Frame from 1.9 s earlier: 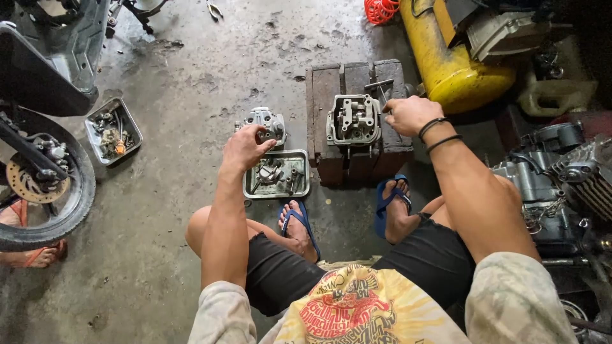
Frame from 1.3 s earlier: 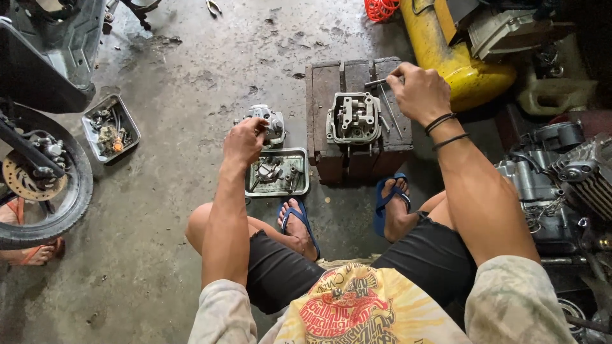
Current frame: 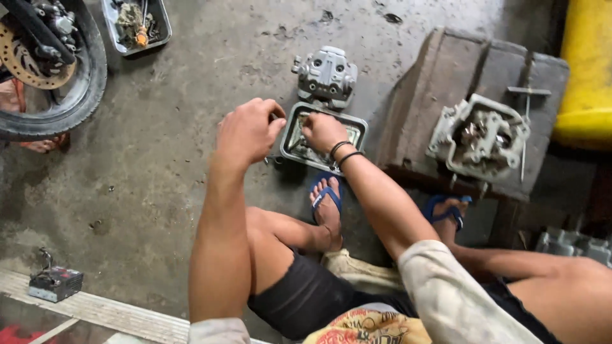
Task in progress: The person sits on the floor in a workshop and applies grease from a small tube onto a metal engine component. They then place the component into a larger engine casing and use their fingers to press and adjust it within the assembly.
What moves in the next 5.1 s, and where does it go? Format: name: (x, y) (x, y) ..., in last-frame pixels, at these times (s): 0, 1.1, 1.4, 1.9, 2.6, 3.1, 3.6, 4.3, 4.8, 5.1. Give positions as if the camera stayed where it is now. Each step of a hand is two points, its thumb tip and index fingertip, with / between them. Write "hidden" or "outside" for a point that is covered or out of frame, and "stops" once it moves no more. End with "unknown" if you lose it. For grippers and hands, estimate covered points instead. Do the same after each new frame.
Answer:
small yellow grease tube: hidden (300, 87) (366, 22) (556, 105) (575, 39) (574, 45) (585, 62) (585, 53) (577, 54) (552, 54)
white tube cap: hidden (304, 91) (373, 22) (561, 103) (586, 48) (595, 54) outside outside (601, 61) outside
left hand: (283, 122)/(281, 117) (281, 92)/(283, 66) (370, 56)/(368, 2) (557, 128)/(587, 83) (561, 50)/(581, 24) (559, 49)/(559, 43) (558, 70)/(561, 60) (575, 59)/(577, 45) (572, 51)/(571, 47) (551, 41)/(546, 38)
right hand: (303, 130)/(306, 128) (300, 94)/(307, 86) (381, 18)/(380, 18) (592, 86)/(558, 117) (577, 61)/(588, 44) (588, 61)/(597, 48) outside (595, 68)/(607, 43) (591, 71)/(603, 48) (587, 77)/outside

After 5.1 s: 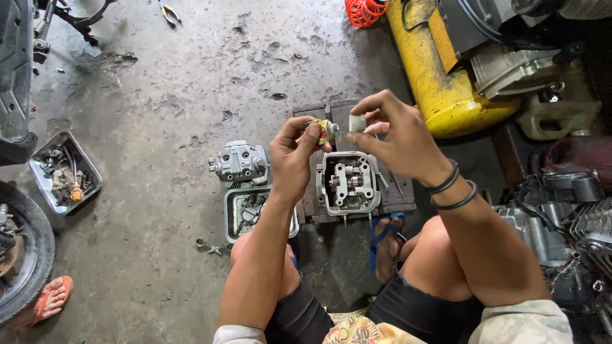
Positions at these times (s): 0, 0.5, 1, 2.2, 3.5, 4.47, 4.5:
small yellow grease tube: (324, 131) (337, 135) (344, 139) (338, 133) (333, 141) stops
white tube cap: (357, 123) (392, 130) (394, 141) hidden hidden hidden hidden
left hand: (315, 126)/(317, 122) (338, 142)/(330, 123) (345, 145)/(340, 131) (336, 136)/(334, 127) (333, 145)/(330, 133) stops
right hand: (352, 138)/(356, 111) (392, 138)/(391, 124) (392, 152)/(394, 125) (345, 134)/(345, 127) (338, 151)/(345, 143) (343, 149)/(343, 137) (343, 147)/(342, 137)

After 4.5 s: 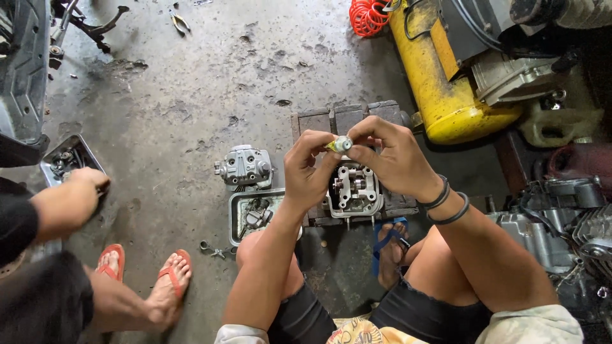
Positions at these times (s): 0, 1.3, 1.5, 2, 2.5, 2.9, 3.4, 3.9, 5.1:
small yellow grease tube: (339, 144) (335, 141) (334, 143) (334, 148) (332, 145) (328, 142) (319, 147) (317, 146) (287, 204)
left hand: (342, 149)/(336, 139) (342, 148)/(337, 120) (341, 149)/(336, 123) (336, 153)/(334, 125) (332, 151)/(324, 120) (324, 140)/(314, 115) (314, 145)/(313, 126) (314, 147)/(312, 126) (289, 210)/(284, 194)
right hand: (347, 149)/(347, 139) (342, 150)/(348, 140) (341, 153)/(347, 140) (338, 158)/(347, 146) (341, 154)/(344, 139) (332, 147)/(335, 134) (323, 149)/(326, 137) (323, 152)/(326, 136) (357, 181)/(357, 169)

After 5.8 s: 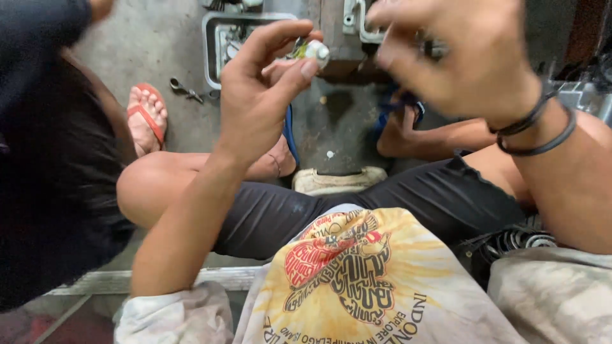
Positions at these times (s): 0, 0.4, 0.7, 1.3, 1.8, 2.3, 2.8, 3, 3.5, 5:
small yellow grease tube: (312, 53) (275, 91) (291, 78) (286, 71) (283, 74) (282, 65) (321, 66) (346, 65) (375, 75) (390, 64)
left hand: (311, 60)/(304, 30) (272, 98)/(264, 79) (287, 86)/(280, 64) (284, 78)/(277, 59) (282, 80)/(275, 61) (278, 72)/(268, 51) (320, 80)/(302, 42) (340, 83)/(324, 43) (371, 96)/(365, 57) (377, 82)/(376, 66)
right hand: (369, 63)/(358, 45) (346, 137)/(325, 124) (334, 155)/(319, 145) (345, 159)/(327, 151) (336, 146)/(333, 143) (364, 129)/(333, 117) (436, 100)/(396, 51) (413, 112)/(379, 61) (395, 91)/(428, 22) (385, 89)/outside

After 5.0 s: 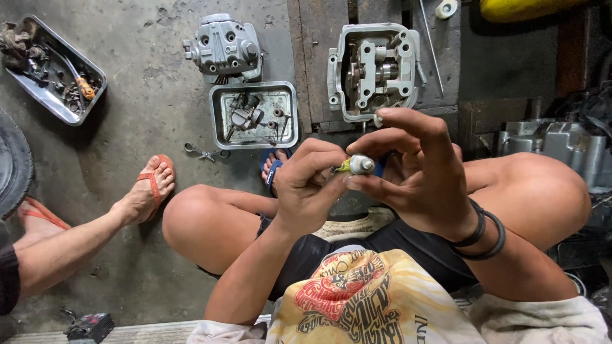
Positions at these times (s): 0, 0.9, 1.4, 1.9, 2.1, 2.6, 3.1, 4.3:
small yellow grease tube: (355, 165) (377, 183) (374, 142) (379, 161) (380, 167) (378, 164) (375, 176) (370, 213)
left hand: (349, 174)/(346, 161) (364, 188)/(366, 175) (359, 148)/(364, 137) (361, 158)/(353, 162) (361, 167)/(354, 171) (369, 161)/(366, 167) (357, 176)/(358, 190) (362, 209)/(358, 204)
right hand: (352, 188)/(386, 118) (373, 205)/(375, 150) (368, 164)/(366, 116) (370, 185)/(360, 136) (371, 189)/(360, 144) (369, 191)/(357, 137) (362, 199)/(353, 148) (390, 223)/(378, 218)

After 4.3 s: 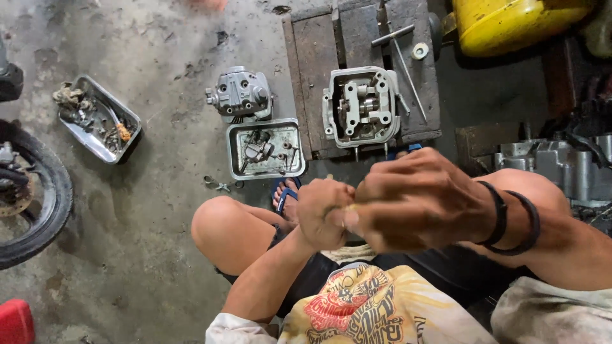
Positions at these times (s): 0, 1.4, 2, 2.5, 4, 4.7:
small yellow grease tube: (350, 216) (334, 155) (339, 104) (342, 105) (344, 105) (351, 96)
white tube cap: (420, 51) (420, 53) (367, 92) stops
left hand: (343, 213)/(347, 215) (344, 169)/(332, 140) (347, 121)/(333, 78) (347, 122)/(342, 80) (353, 121)/(345, 78) (349, 104)/(345, 83)
right hand: (360, 219)/(352, 216) (417, 61)/(421, 21) (374, 101)/(369, 37) (369, 106)/(368, 41) (373, 99)/(366, 40) (383, 71)/(368, 41)

